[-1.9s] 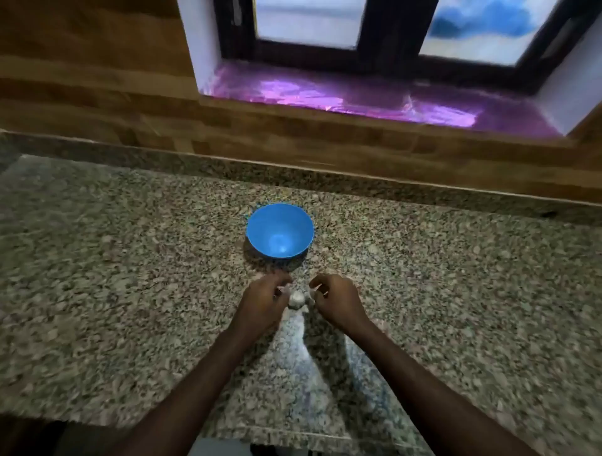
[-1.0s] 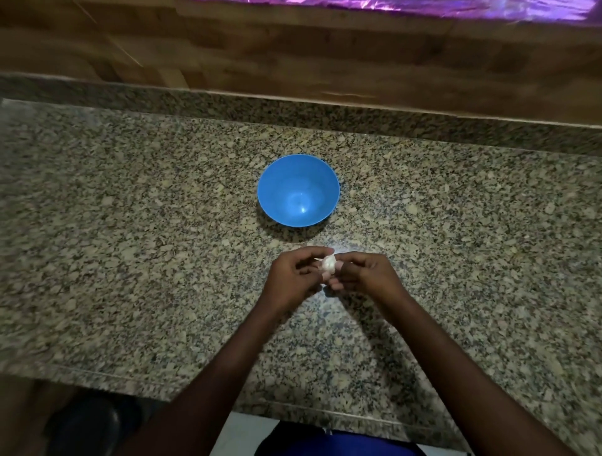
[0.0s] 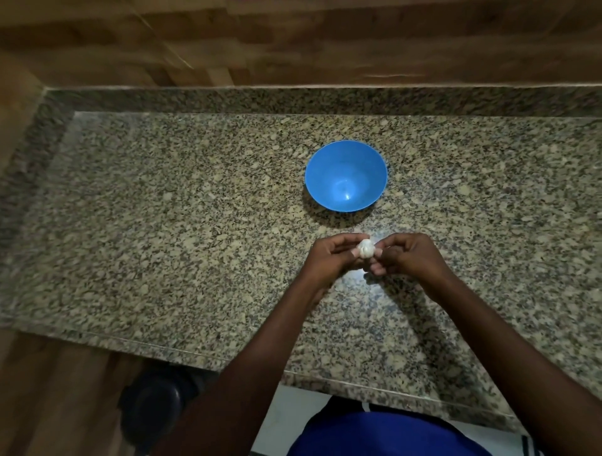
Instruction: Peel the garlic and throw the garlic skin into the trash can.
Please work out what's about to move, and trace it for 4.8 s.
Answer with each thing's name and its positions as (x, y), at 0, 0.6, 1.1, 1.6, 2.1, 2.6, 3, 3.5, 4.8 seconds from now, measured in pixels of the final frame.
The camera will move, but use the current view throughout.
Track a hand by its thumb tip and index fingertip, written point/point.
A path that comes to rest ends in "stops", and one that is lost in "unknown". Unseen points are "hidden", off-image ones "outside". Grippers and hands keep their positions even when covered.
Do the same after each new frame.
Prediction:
white garlic bulb: (366, 248) (367, 247) (352, 248) (339, 250) stops
small garlic clove: hidden hidden (386, 261) (414, 279) (421, 283) (419, 286) hidden hidden (426, 274)
left hand: (360, 254)/(365, 242) (364, 253)/(367, 238) (347, 246)/(336, 231) (387, 282)/(393, 264) (386, 287)/(394, 263) (396, 293)/(392, 257) (396, 294)/(392, 257) (395, 295)/(392, 257) (420, 273)/(420, 270)
right hand: (378, 254)/(376, 254) (377, 252)/(374, 257) (390, 265)/(384, 265) (420, 279)/(415, 279) (423, 285)/(421, 288) (420, 288)/(420, 290) (419, 284)/(428, 295) (431, 288)/(422, 289) (433, 276)/(431, 279)

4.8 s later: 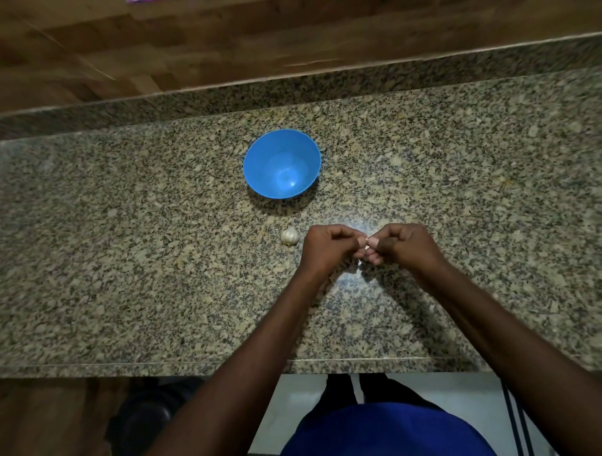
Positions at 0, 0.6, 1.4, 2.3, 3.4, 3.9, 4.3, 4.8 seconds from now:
papery garlic skin scraps: hidden hidden hidden hidden (363, 246) (369, 252) (369, 252) (329, 278)
left hand: (360, 243)/(360, 240) (363, 248)/(363, 248) (369, 246)/(368, 239) (362, 247)/(361, 244) (356, 246)/(358, 242) (356, 256)/(353, 238) (354, 262)/(357, 263) (359, 259)/(362, 262)
right hand: (373, 244)/(371, 247) (377, 248)/(375, 252) (375, 243)/(377, 250) (382, 255)/(380, 254) (378, 237)/(375, 245) (386, 238)/(383, 233) (389, 254)/(391, 259) (382, 263)/(382, 263)

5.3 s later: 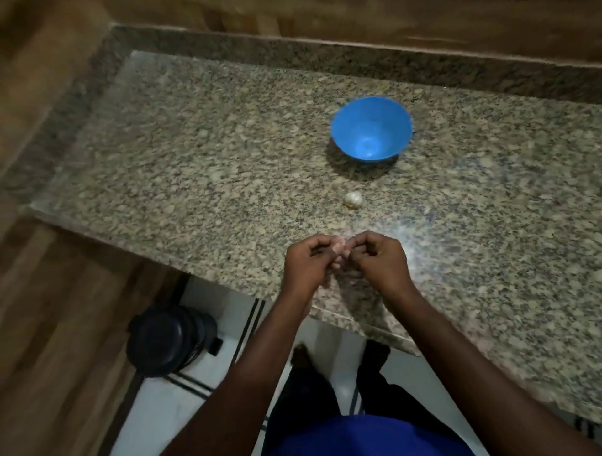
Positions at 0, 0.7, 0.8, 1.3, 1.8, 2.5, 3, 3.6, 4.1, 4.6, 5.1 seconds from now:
papery garlic skin scraps: (340, 247) outside outside (63, 361) (138, 343) (149, 343) hidden hidden hidden hidden hidden
left hand: (339, 247)/(341, 247) (28, 363)/(21, 362) (26, 369)/(25, 366) (83, 362)/(82, 358) (150, 345)/(146, 344) (157, 344)/(158, 342) (160, 339)/(157, 342) (76, 333)/(82, 332) (103, 294)/(105, 296) (368, 277)/(378, 282) (405, 260)/(401, 229)
right hand: (346, 252)/(347, 253) (37, 345)/(32, 346) (35, 347)/(25, 351) (99, 342)/(99, 345) (167, 333)/(162, 333) (171, 334)/(180, 330) (174, 334)/(182, 329) (100, 328)/(103, 333) (129, 299)/(134, 308) (427, 294)/(412, 300) (434, 224)/(437, 226)

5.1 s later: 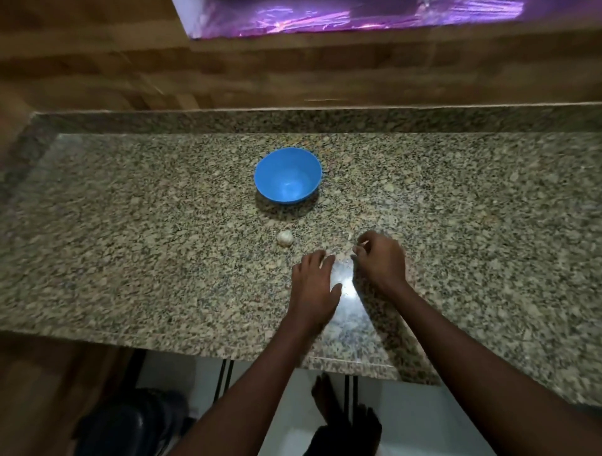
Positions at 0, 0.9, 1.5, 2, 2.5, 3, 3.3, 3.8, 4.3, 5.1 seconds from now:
white garlic bulb: (285, 238) (285, 238) (330, 245) (338, 249) (317, 243) stops
small garlic clove: hidden hidden hidden hidden (355, 256) (357, 257) (358, 257) (360, 259) (369, 258) (372, 258)
left hand: (339, 284)/(331, 257) (268, 245)/(268, 235) (329, 249)/(328, 234) (337, 253)/(336, 240) (319, 247)/(317, 231) (346, 280)/(343, 254) (345, 280)/(342, 253) (356, 263)/(360, 257) (367, 260)/(365, 257) (367, 257)/(366, 256)
right hand: (356, 247)/(359, 248) (293, 171)/(289, 172) (340, 248)/(338, 249) (342, 256)/(343, 257) (359, 258)/(359, 262) (371, 260)/(371, 262) (365, 251)/(373, 251) (365, 263)/(366, 261) (372, 260)/(374, 265) (376, 262)/(372, 262)

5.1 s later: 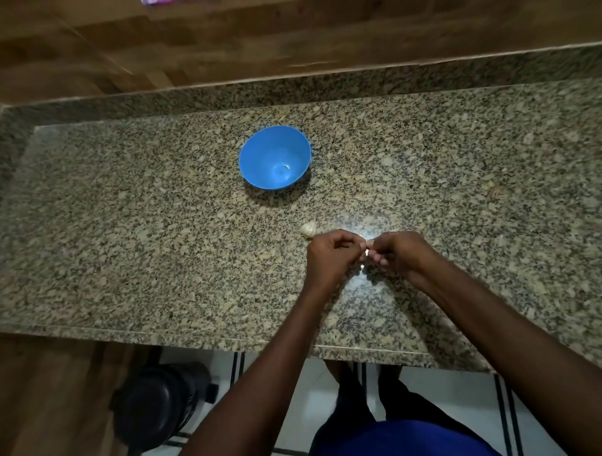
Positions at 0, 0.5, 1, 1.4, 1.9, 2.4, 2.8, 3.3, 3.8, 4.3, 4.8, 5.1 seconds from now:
left hand: (361, 246)/(360, 244) (357, 251)/(358, 250) (359, 244)/(358, 240) (362, 244)/(359, 245) (359, 247)/(359, 247) (360, 250)/(361, 251) (364, 247)/(365, 249) (371, 238)/(368, 239) (360, 237)/(360, 240) (358, 245)/(360, 246) (352, 250)/(351, 248) (357, 244)/(361, 238)
right hand: (372, 249)/(367, 249) (369, 247)/(370, 252) (372, 241)/(369, 242) (367, 241)/(372, 242) (374, 249)/(372, 249) (376, 246)/(377, 250) (377, 239)/(374, 243) (377, 237)/(386, 243) (369, 236)/(375, 249) (369, 250)/(371, 254) (369, 244)/(365, 255) (369, 247)/(366, 255)

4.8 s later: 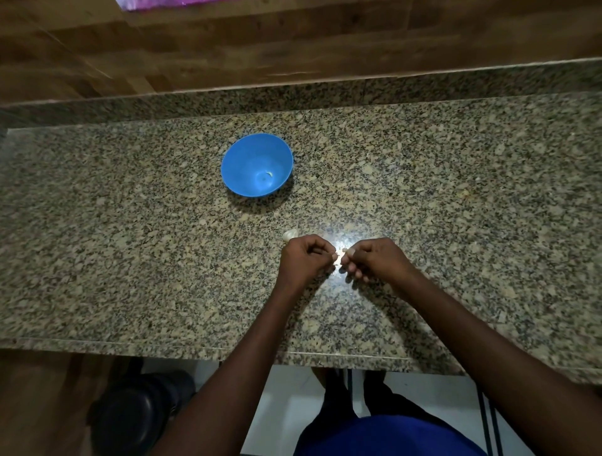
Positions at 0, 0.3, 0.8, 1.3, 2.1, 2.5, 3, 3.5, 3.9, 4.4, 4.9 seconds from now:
small garlic clove: (343, 253) (343, 253) (347, 252) (346, 258) (351, 254) (351, 251) (352, 256) (351, 254) (350, 251) (351, 254) (356, 256)
left hand: (333, 257)/(331, 255) (337, 252)/(341, 246) (342, 253)/(342, 250) (339, 259)/(343, 260) (348, 257)/(348, 251) (346, 255)/(347, 247) (344, 257)/(344, 252) (347, 257)/(348, 249) (346, 254)/(346, 245) (347, 256)/(348, 250) (333, 248)/(335, 244)
right hand: (349, 251)/(345, 262) (349, 254)/(346, 262) (349, 255)/(352, 256) (352, 255)/(356, 259) (352, 259)/(349, 258) (353, 254)/(348, 258) (356, 257)/(354, 258) (352, 255)/(353, 261) (353, 258)/(354, 258) (355, 259)/(354, 260) (362, 252)/(358, 257)

